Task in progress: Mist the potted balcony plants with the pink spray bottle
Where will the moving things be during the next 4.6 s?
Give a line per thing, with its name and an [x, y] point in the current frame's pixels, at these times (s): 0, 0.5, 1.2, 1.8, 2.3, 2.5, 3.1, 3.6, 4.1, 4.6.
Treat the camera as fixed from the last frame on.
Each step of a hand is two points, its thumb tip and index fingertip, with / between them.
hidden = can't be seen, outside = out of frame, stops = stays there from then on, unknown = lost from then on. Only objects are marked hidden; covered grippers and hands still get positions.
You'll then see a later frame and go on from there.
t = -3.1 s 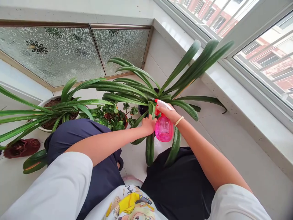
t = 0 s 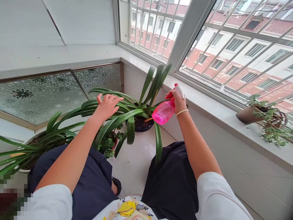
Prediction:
pink spray bottle: [165, 109] [167, 114] [181, 113] [158, 125] [158, 134] [157, 136] [159, 133] [158, 137] stops
left hand: [118, 106]/[123, 99] [139, 95]/[140, 92] unknown
right hand: [170, 89]/[168, 89] [170, 96]/[169, 97] [183, 101]/[180, 102] [158, 111]/[156, 112] [154, 117]/[153, 120] [154, 118]/[154, 123] [156, 115]/[155, 119] [152, 120]/[153, 124] [153, 119]/[154, 124] [151, 119]/[151, 121]

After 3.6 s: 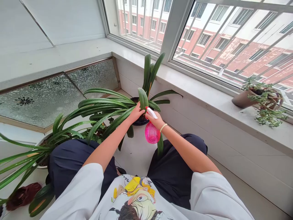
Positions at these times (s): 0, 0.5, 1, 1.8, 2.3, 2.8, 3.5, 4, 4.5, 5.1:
pink spray bottle: [152, 129] [154, 128] [152, 127] [153, 125] [152, 120] [146, 119] [148, 114] [150, 108] [151, 108] [153, 108]
left hand: [146, 111]/[144, 101] [146, 99]/[145, 90] [143, 90]/[141, 79] [140, 87]/[140, 84] [146, 88]/[144, 87] unknown
right hand: [146, 114]/[147, 117] [148, 113]/[149, 117] [145, 113]/[146, 115] [148, 112]/[146, 113] [146, 109]/[144, 109] [142, 106]/[141, 107] [146, 101]/[145, 103] [150, 94]/[150, 97] [150, 93]/[149, 97] [151, 96]/[150, 98]

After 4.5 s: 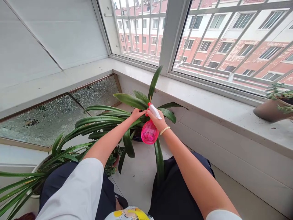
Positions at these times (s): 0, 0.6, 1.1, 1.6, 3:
pink spray bottle: [150, 128] [152, 128] [152, 131] [153, 129] [162, 126]
right hand: [147, 111]/[146, 114] [149, 114]/[148, 116] [148, 117]/[147, 120] [153, 111]/[152, 112] [165, 109]/[163, 107]

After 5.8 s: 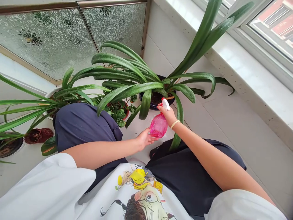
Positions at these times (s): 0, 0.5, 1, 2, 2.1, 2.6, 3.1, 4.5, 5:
pink spray bottle: [159, 123] [161, 123] [161, 123] [157, 122] [157, 127] [151, 133] [156, 115] [148, 109] [146, 111]
left hand: [151, 128]/[157, 132] [152, 127]/[158, 132] [152, 128]/[158, 133] [155, 119]/[150, 116] [154, 114]/[148, 109] [154, 114]/[152, 115] [165, 106]/[165, 106] [155, 100]/[155, 101] [151, 101]/[151, 102]
right hand: [159, 107]/[159, 105] [163, 103]/[163, 106] [162, 104]/[162, 106] [151, 118]/[155, 117] [150, 123]/[154, 121] [145, 134]/[149, 122] [150, 149]/[147, 139] [149, 169]/[144, 158] [150, 168]/[146, 160]

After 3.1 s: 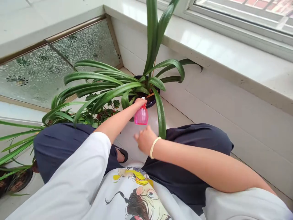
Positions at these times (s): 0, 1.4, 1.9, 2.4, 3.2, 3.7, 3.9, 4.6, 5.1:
pink spray bottle: [141, 113] [136, 110] [134, 112] [138, 115] [145, 115] [143, 115] [141, 117] [135, 120] [133, 122]
left hand: [148, 103]/[147, 103] [140, 100]/[140, 101] [137, 102]/[138, 103] [140, 104]/[142, 105] [148, 104]/[150, 105] [145, 105]/[146, 105] [143, 106]/[144, 107] [138, 111]/[138, 110] [137, 113]/[138, 112]
right hand: [138, 146]/[134, 138] [143, 167]/[138, 158] [144, 165]/[140, 159] [140, 173]/[138, 165] [146, 171]/[142, 163] [144, 170]/[140, 163] [143, 169]/[140, 163] [146, 166]/[140, 160] [148, 165]/[144, 163]

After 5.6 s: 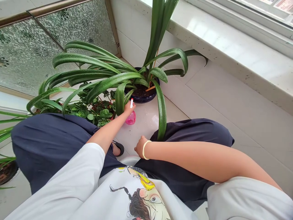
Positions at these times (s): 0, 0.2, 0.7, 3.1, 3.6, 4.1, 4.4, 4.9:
pink spray bottle: [130, 115] [132, 115] [136, 115] [140, 103] [130, 118] [113, 146] [84, 172] hidden
left hand: [135, 106]/[135, 104] [137, 105]/[137, 105] [140, 104]/[141, 105] [142, 90]/[142, 92] unknown
right hand: [143, 156]/[140, 154] [143, 157]/[140, 154] [145, 157]/[142, 154] [140, 160]/[137, 152] [97, 157]/[96, 154] [95, 147]/[91, 131] [69, 173]/[76, 150] unknown

